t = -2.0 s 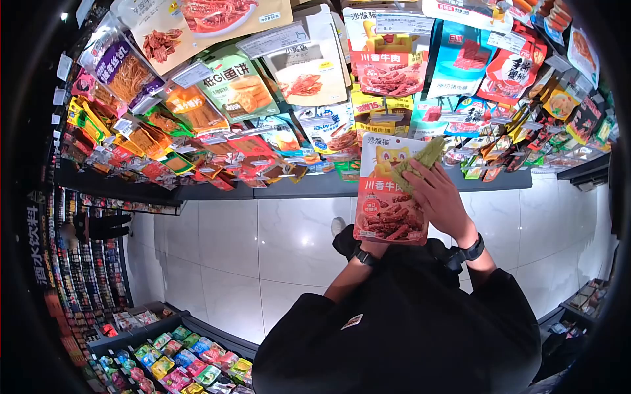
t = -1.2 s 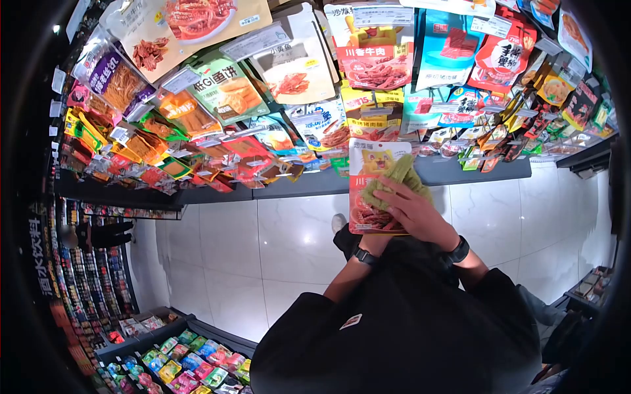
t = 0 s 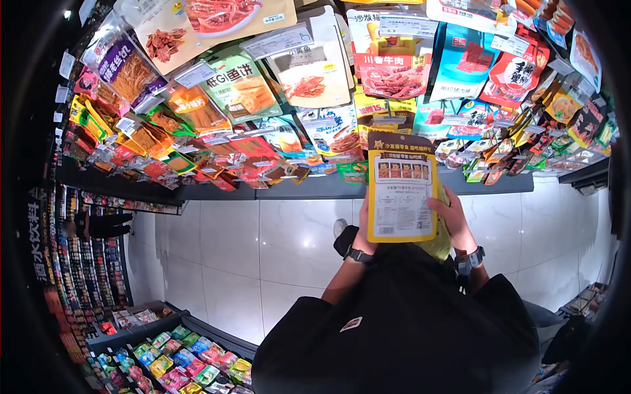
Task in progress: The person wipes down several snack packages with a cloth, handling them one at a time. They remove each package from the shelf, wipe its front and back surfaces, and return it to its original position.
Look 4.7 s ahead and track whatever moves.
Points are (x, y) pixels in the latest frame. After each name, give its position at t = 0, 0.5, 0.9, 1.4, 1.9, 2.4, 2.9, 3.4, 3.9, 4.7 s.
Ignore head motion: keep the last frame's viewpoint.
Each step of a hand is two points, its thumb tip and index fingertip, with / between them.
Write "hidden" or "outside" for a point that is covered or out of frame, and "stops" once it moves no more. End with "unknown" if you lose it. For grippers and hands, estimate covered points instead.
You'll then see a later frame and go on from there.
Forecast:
red and white beef snack pouch: (402, 187) (403, 191) (406, 198) (398, 187) (386, 183) (401, 182) (402, 179) (420, 174) (424, 148) (402, 71)
green cloth: (440, 236) (427, 170) (410, 167) (398, 181) (401, 164) (407, 166) (411, 159) (417, 237) (458, 194) (437, 112)
left hand: (373, 193)/(389, 183) (386, 189)/(407, 179) (387, 191)/(407, 180) (385, 190)/(403, 179) (376, 189)/(391, 176) (396, 187)/(405, 172) (394, 178)/(409, 168) (429, 181)/(410, 150) (405, 162)/(398, 149) (384, 76)/(380, 71)
right hand: (433, 200)/(431, 186) (426, 187)/(423, 171) (400, 194)/(388, 180) (390, 216)/(379, 205) (404, 196)/(394, 180) (398, 204)/(382, 189) (405, 190)/(391, 174) (433, 190)/(425, 174) (456, 165)/(455, 148) (438, 82)/(435, 77)

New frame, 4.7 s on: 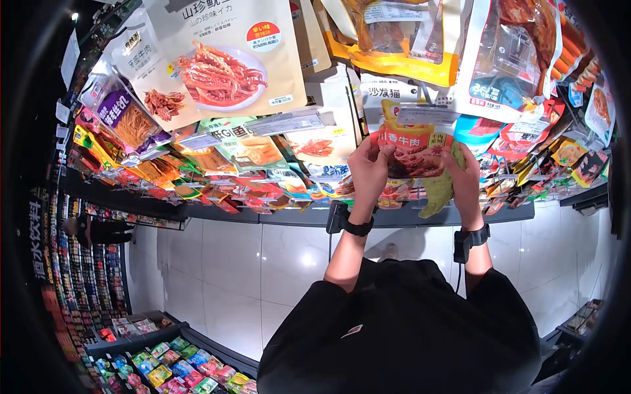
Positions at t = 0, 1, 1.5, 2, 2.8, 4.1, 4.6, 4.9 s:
red and white beef snack pouch: (412, 136) (402, 127) (403, 133) stops
green cloth: (443, 184) (451, 240) (464, 266) (498, 254) (509, 238) (491, 218) (482, 217) (473, 254)
blue and white pork jerky pouch: (477, 133) (477, 133) (481, 135) (510, 154) (483, 245) (479, 245) (482, 241) (472, 247)
left hand: (394, 144)/(390, 136) (410, 161)/(398, 147) (478, 159)/(461, 146) (487, 171)/(482, 163) (456, 242)/(474, 240) (460, 244)/(477, 239) (462, 242)/(473, 227) (463, 241)/(464, 229)
right hand: (448, 153)/(446, 145) (460, 232)/(461, 226) (470, 255)/(472, 249) (501, 245)/(502, 235) (511, 233)/(509, 220) (486, 244)/(479, 227) (471, 247)/(462, 233) (465, 285)/(454, 280)

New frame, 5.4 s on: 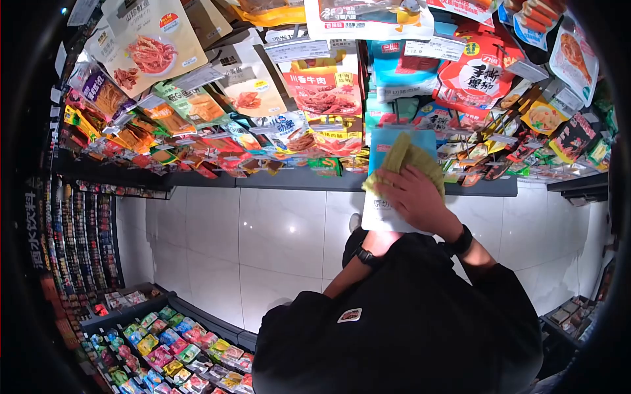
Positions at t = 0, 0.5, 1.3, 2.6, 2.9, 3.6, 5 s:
green cloth: (405, 167) (399, 166) (428, 170) (464, 179) (434, 167) (416, 155) (402, 183)
blue and white pork jerky pouch: (402, 180) (402, 172) (401, 158) (419, 203) (413, 201) (413, 201) (395, 184)
right hand: (396, 198)/(383, 183) (394, 208)/(379, 193) (424, 210)/(408, 195) (475, 177)/(473, 161) (431, 201)/(421, 187) (403, 187)/(389, 173) (399, 221)/(379, 210)

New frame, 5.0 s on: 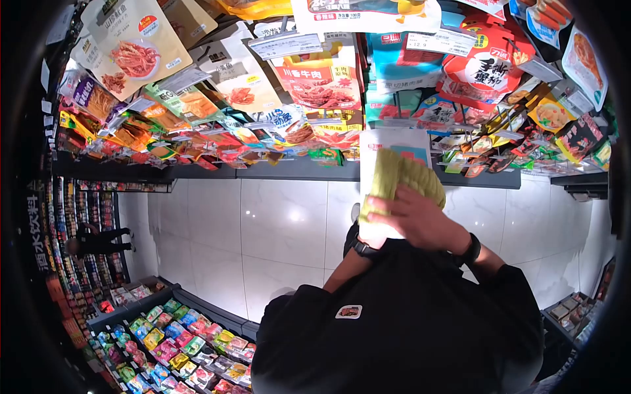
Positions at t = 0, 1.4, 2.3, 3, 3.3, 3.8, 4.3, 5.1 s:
green cloth: (402, 183) (433, 181) (446, 222) (467, 146) (460, 158) (448, 176) (452, 177) (472, 195)
blue and white pork jerky pouch: (395, 182) (403, 158) (441, 154) (426, 84) (417, 74) (421, 83) (422, 80) (415, 52)
left hand: (381, 196)/(397, 180) (384, 182)/(409, 172) (441, 217)/(428, 161) (407, 105)/(403, 101) (403, 89)/(398, 86) (403, 102)/(401, 103) (405, 94)/(400, 93) (401, 99)/(379, 85)
right hand: (399, 222)/(378, 212) (443, 223)/(423, 213) (450, 186)/(452, 166) (473, 136)/(475, 127) (467, 149)/(467, 141) (458, 163)/(458, 156) (461, 167)/(459, 160) (480, 184)/(479, 181)

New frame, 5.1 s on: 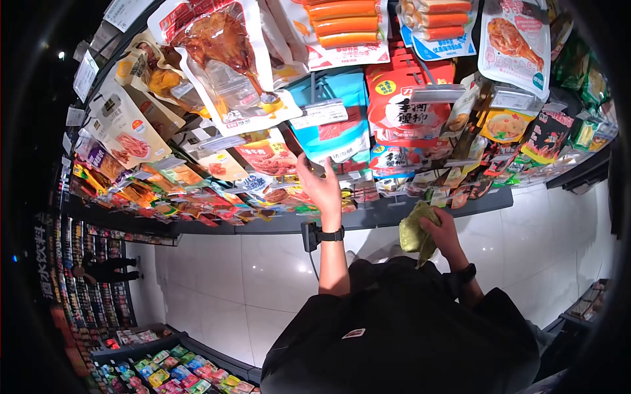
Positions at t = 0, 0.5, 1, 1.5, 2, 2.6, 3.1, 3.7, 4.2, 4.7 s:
green cloth: (418, 231) (433, 246) (435, 267) (458, 254) (462, 245) (476, 239) (471, 223) (451, 182) (455, 188) (452, 200)
red crab stick pouch: (409, 105) (409, 105) (409, 106) (412, 106) (408, 124) (441, 205) hidden hidden (429, 222) (449, 214)
left hand: (331, 160)/(310, 152) (333, 171)/(324, 159) (395, 153)/(378, 136) (407, 145)/(394, 136) (395, 155)/(392, 150) (413, 231)/(413, 205) unknown
right hand: (424, 220)/(424, 217) (440, 234)/(440, 229) (442, 257)/(442, 252) (464, 244)/(462, 239) (468, 235)/(466, 230) (482, 207)/(474, 198) (481, 207)/(475, 199) (442, 226)/(428, 214) (442, 233)/(430, 219) (440, 248)/(428, 238)

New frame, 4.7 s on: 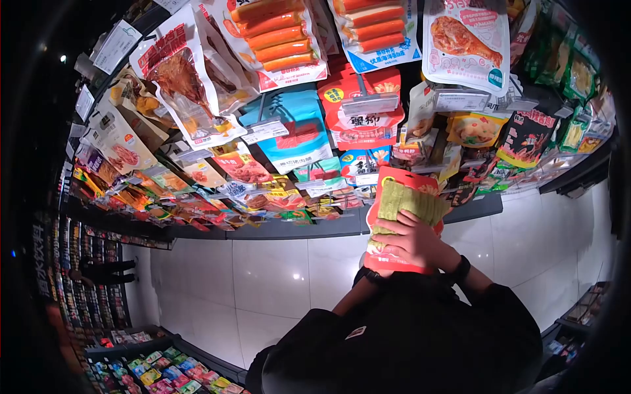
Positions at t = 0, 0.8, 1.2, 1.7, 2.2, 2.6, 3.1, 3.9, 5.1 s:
green cloth: (406, 207) (409, 211) (408, 217) (428, 273) (423, 286) (451, 222) (405, 207) (375, 235) (399, 217)
red crab stick pouch: (405, 221) (379, 221) (388, 225) (418, 230) (400, 227) (396, 231) (404, 229) (399, 218) hidden
left hand: (381, 226)/(403, 215) (373, 228)/(394, 216) (382, 226)/(401, 216) (418, 236)/(404, 212) (380, 240)/(393, 228) (378, 232)/(399, 222) (382, 228)/(403, 218) (381, 228)/(400, 217) unknown
right hand: (394, 254)/(381, 243) (404, 256)/(390, 237) (400, 254)/(393, 225) (426, 257)/(423, 238) (430, 253)/(427, 240) (468, 222)/(463, 203) (405, 239)/(397, 222) (384, 266)/(374, 257) (403, 252)/(389, 237)

